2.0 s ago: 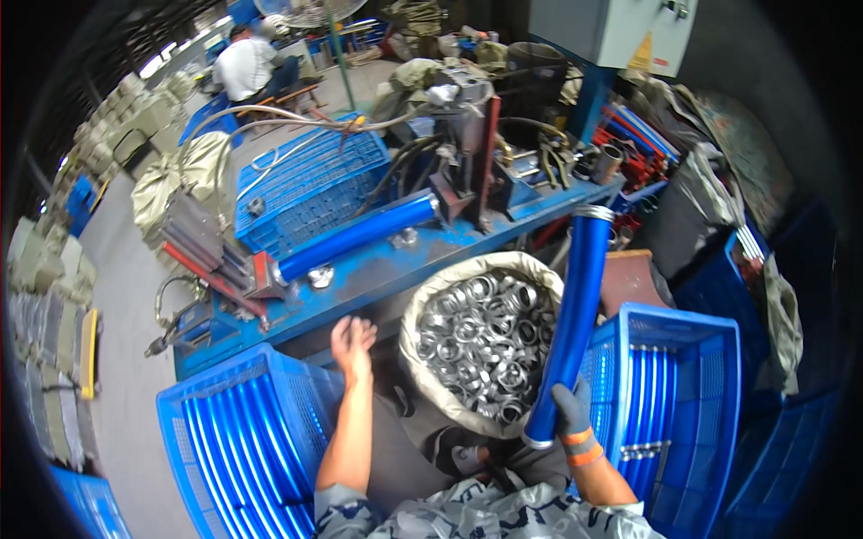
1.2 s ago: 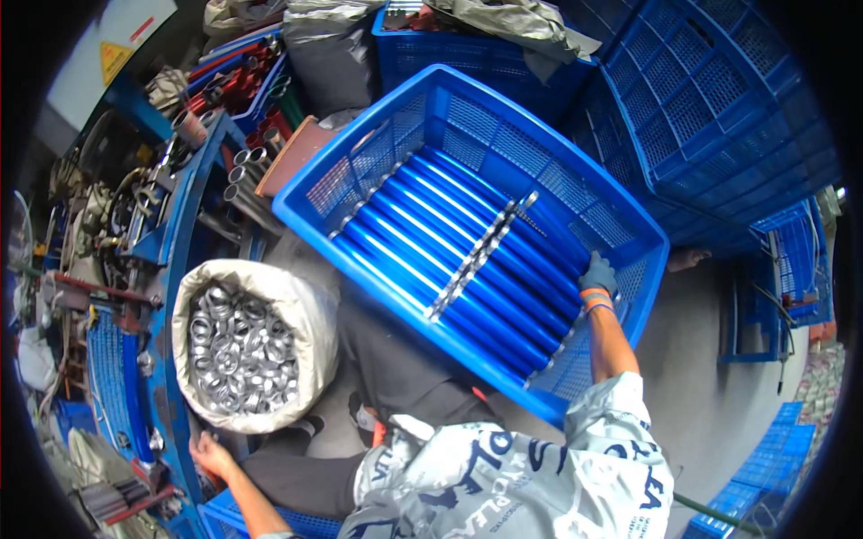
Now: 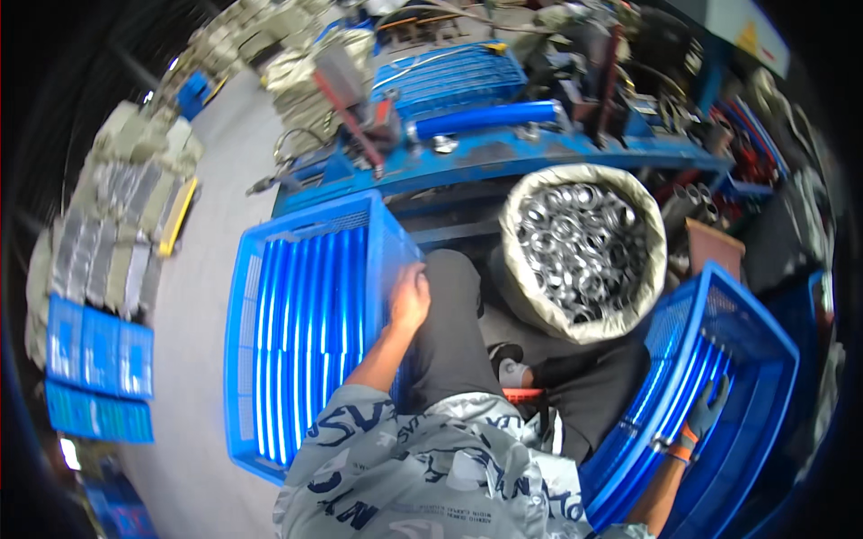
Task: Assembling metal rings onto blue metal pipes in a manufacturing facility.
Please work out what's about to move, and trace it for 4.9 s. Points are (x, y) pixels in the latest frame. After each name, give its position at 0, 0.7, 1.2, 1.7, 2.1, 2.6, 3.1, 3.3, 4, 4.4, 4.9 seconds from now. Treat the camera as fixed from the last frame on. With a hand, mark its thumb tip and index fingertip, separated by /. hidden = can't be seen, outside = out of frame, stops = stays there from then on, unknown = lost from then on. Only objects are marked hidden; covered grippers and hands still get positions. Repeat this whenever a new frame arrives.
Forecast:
blue metal pipe: hidden (274, 289) (277, 277) (291, 200) (455, 249) (443, 264) (445, 267) (446, 263) (427, 240) (431, 247) (421, 228)
silver metal ring: hidden hidden hidden hidden (595, 261) (578, 271) (568, 269) (568, 265) (288, 218) (294, 220) (313, 220)
silver metal ring: hidden hidden hidden hidden hidden (610, 245) (587, 252) (583, 249) (564, 275) (566, 269) (525, 231)
left hand: (422, 276)/(419, 266) (277, 325)/(262, 325) (289, 305)/(274, 306) (311, 232)/(291, 215) (432, 272)/(446, 230) (406, 284)/(430, 239) (415, 286)/(437, 242) (421, 284)/(442, 239) (393, 237)/(411, 220) (410, 245)/(416, 228) (385, 225)/(407, 214)
right hand: (715, 386)/(728, 379) (576, 278)/(570, 263) (588, 276)/(588, 260) (591, 277)/(596, 271) (612, 276)/(593, 256) (576, 296)/(590, 233) (567, 289)/(567, 256) (574, 278)/(567, 256) (554, 298)/(577, 243) (565, 283)/(572, 240) (549, 216)/(542, 194)

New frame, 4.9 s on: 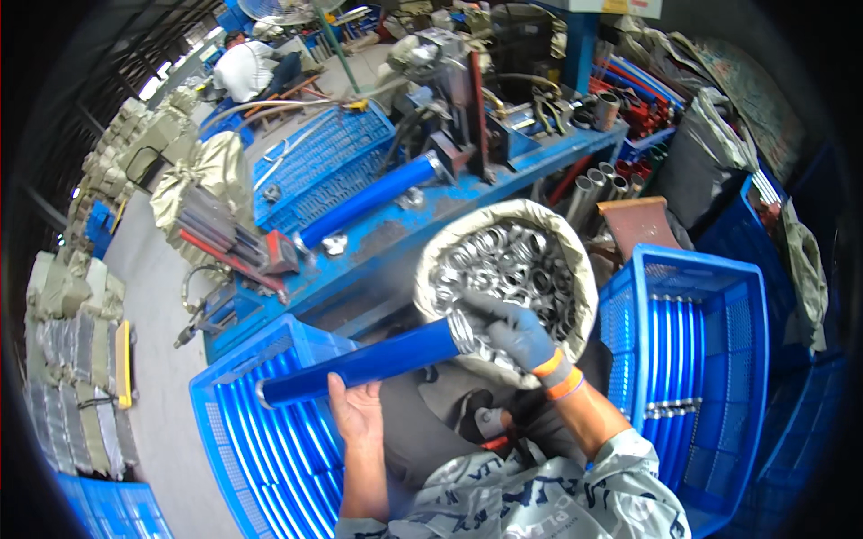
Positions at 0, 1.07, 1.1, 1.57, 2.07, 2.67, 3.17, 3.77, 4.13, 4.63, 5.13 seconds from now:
blue metal pipe: (368, 199) (587, 124) (603, 134) (640, 249) (748, 373) (701, 446) (710, 445) (701, 451) (706, 457) (701, 454) hidden
blue metal pipe: (364, 365) (368, 260) (369, 237) (360, 203) (369, 193) stops
silver metal ring: (263, 393) (263, 288) (268, 268) (289, 244) hidden hidden hidden hidden hidden hidden hidden
silver metal ring: (460, 331) (471, 223) (471, 200) (434, 166) hidden hidden hidden hidden hidden hidden hidden
left hand: (331, 377)/(345, 355) (355, 263)/(356, 261) (355, 241)/(356, 242) (356, 193)/(363, 208) (342, 214)/(358, 223) (412, 306)/(387, 285) (481, 312)/(461, 285) (501, 294)/(489, 268) (495, 317)/(487, 293) (489, 360)/(485, 339) (357, 437)/(332, 429)
right hand: (482, 323)/(466, 296) (521, 200)/(537, 170) (531, 218)/(546, 186) (597, 317)/(603, 294) (725, 394)/(748, 383) (700, 478)/(713, 476) (707, 453)/(719, 453) (702, 440)/(714, 434) (703, 445)/(718, 439) (692, 463)/(706, 464) (702, 399)/(706, 394)

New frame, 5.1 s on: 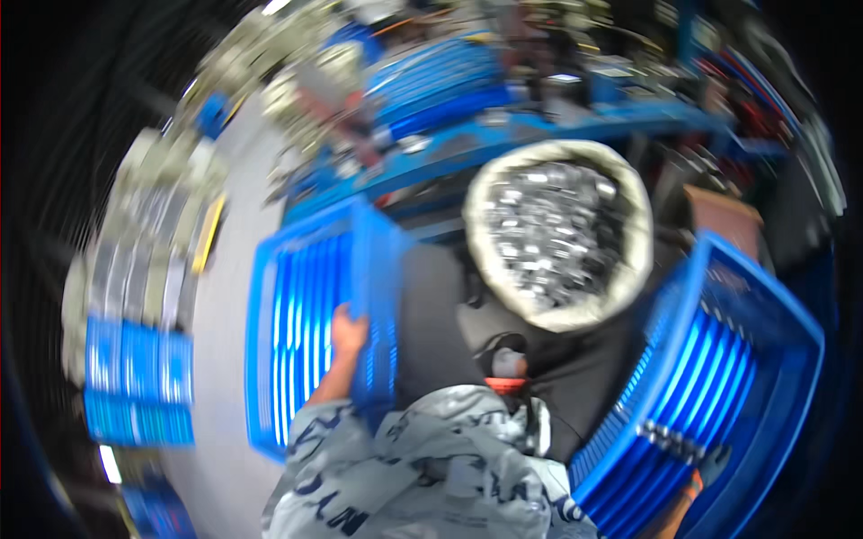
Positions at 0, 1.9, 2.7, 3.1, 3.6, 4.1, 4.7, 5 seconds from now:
blue metal pipe: hidden (241, 229) (371, 235) (365, 239) (290, 199) (325, 230) (328, 225) (326, 219)
silver metal ring: hidden hidden (505, 241) (495, 243) (290, 142) (267, 248) (263, 255) (257, 251)
silver metal ring: hidden hidden hidden hidden hidden (485, 227) (464, 235) (461, 229)
left hand: (365, 319)/(348, 305) (290, 259)/(272, 246) (361, 278)/(369, 245) (360, 281)/(368, 248) (346, 264)/(341, 239) (347, 255)/(353, 240) (355, 250)/(360, 237) (358, 247)/(361, 232)
right hand: (714, 449)/(722, 447) (555, 262)/(552, 255) (505, 255)/(517, 221) (493, 260)/(506, 225) (499, 239)/(497, 223) (498, 229)/(493, 224) (464, 246)/(470, 223) (458, 235)/(462, 220)

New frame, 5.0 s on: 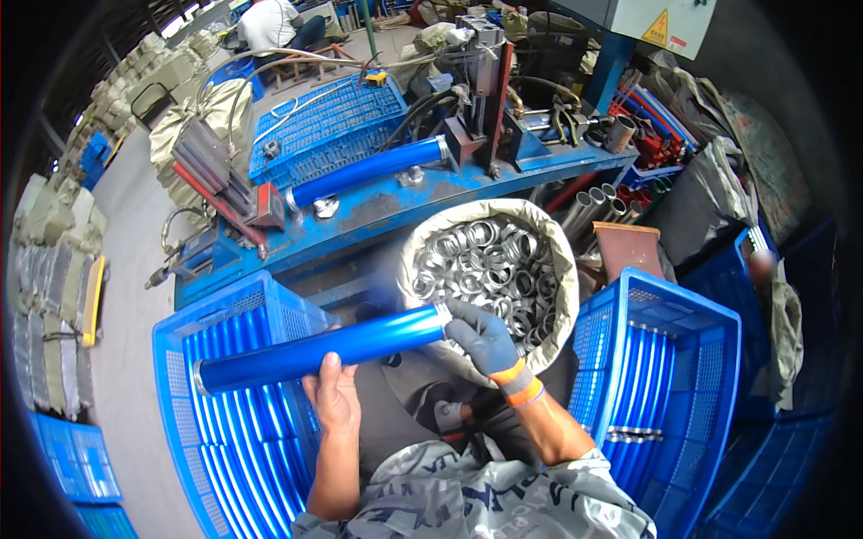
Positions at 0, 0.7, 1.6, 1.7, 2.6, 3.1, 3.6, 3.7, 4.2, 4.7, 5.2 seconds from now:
blue metal pipe: (367, 170) (345, 172) (619, 299) (621, 298) (697, 464) (556, 482) (558, 484) (591, 482) hidden hidden hidden
blue metal pipe: (324, 352) (265, 348) (357, 172) (364, 172) stops
blue metal pipe: hidden hidden hidden hidden hidden hidden hidden hidden hidden (280, 513) (296, 374)
silver metal ring: (291, 199) (269, 198) (661, 185) (663, 187) (739, 421) (563, 429) hidden hidden hidden hidden hidden
silver metal ring: (442, 148) (423, 145) (537, 415) (541, 412) hidden hidden hidden hidden hidden hidden hidden
silver metal ring: (200, 377) (176, 388) (277, 205) (284, 204) hidden hidden hidden hidden (289, 202) stops
silver metal ring: (444, 319) (326, 297) (436, 146) (441, 148) hidden hidden hidden hidden (440, 149) stops
left hand: (331, 357)/(323, 333) (240, 363)/(256, 342) (362, 161)/(361, 175) (366, 163)/(367, 178) (297, 248)/(303, 247) (296, 264)/(301, 265) (269, 312)/(260, 301) (241, 357)/(236, 348) (284, 491)/(276, 498) (290, 497)/(276, 495) (312, 395)/(285, 360)
right hand: (447, 329)/(439, 307) (378, 159)/(374, 142) (566, 371)/(571, 333) (573, 367)/(574, 334) (668, 477)/(680, 476) (557, 511)/(571, 505) (558, 502)/(560, 504) (606, 469)/(605, 472) (477, 320)/(475, 293) (466, 332)/(464, 324) (465, 355)/(464, 351)

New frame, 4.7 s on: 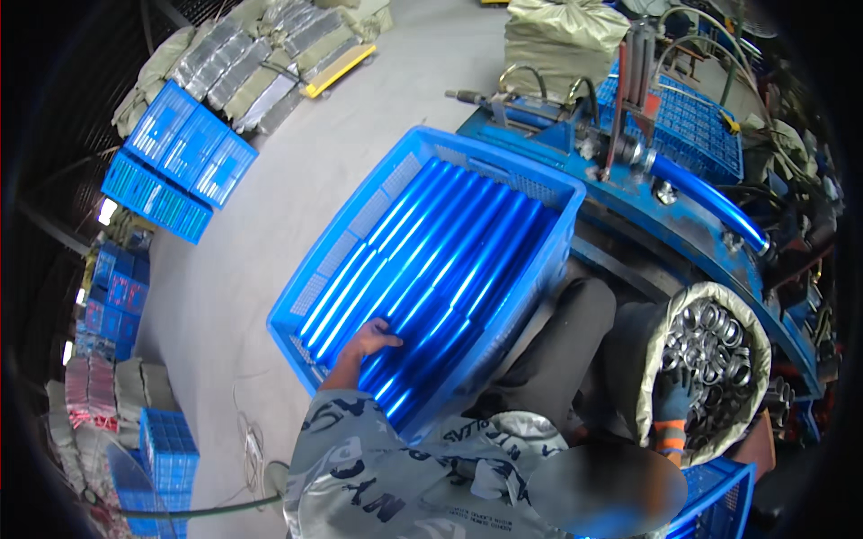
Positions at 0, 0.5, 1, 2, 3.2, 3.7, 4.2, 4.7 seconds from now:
blue metal pipe: (375, 344) (605, 299) (679, 376) (715, 366) (674, 361) (675, 343) (638, 263) (590, 245)
silver metal ring: hidden hidden (733, 427) (777, 377) (656, 293) (653, 270) (561, 206) (494, 188)
silver metal ring: hidden hidden hidden (693, 411) (699, 412) (701, 396) (731, 301) (692, 282)
left hand: (402, 343)/(388, 328) (569, 318)/(578, 271) (630, 373)/(661, 348) (645, 370)/(666, 329) (609, 310)/(620, 307) (611, 302)/(622, 294) (562, 246)/(588, 249) (535, 247)/(553, 248)
right hand: (661, 384)/(665, 378) (644, 398)/(646, 395) (694, 429)/(692, 417) (706, 417)/(712, 395) (684, 426)/(712, 396) (689, 407)/(711, 380) (730, 260)/(739, 242) (744, 227)/(752, 204)

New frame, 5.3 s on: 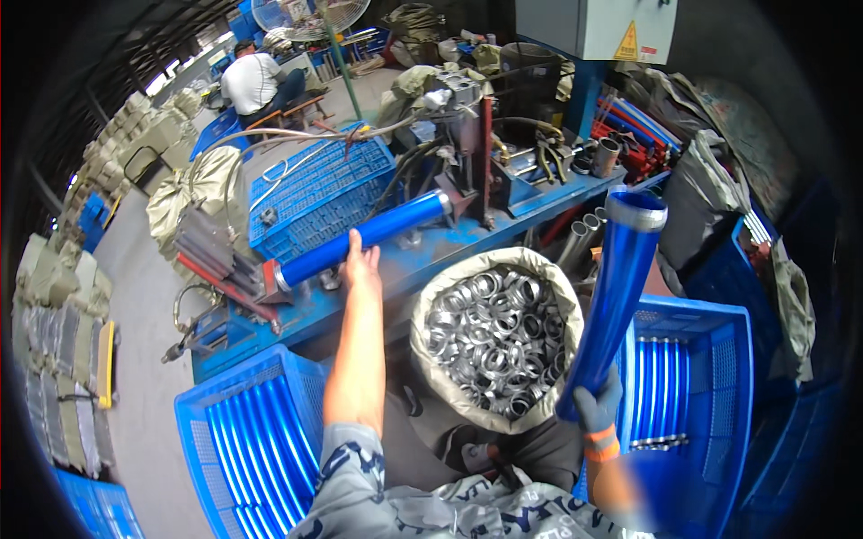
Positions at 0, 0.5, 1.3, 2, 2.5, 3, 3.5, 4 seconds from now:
blue metal pipe: (610, 307) (615, 329) (675, 497) (582, 502) (620, 507) hidden hidden hidden
blue metal pipe: hidden hidden hidden hidden hidden (306, 532) (321, 448) (427, 444)
silver metal ring: (635, 209) (640, 229) (701, 439) hidden hidden hidden hidden hidden
silver metal ring: (280, 276) (298, 273) hidden hidden hidden (303, 265) stops
silver metal ring: hidden hidden hidden hidden hidden hidden (515, 400) (531, 406)
left hand: (355, 232)/(354, 240) (366, 230)/(369, 246) (360, 219)/(374, 236) (300, 358)/(305, 363) (313, 490)/(316, 504) (334, 533)/(322, 526) (343, 457)/(312, 426) (442, 457)/(444, 415)
right hand: (578, 393)/(591, 355) (582, 407)/(595, 375) (648, 530)/(673, 518) outside/(603, 532) (661, 453)/(669, 445) (524, 412)/(524, 400) (522, 403)/(524, 395) (541, 416)/(524, 401)

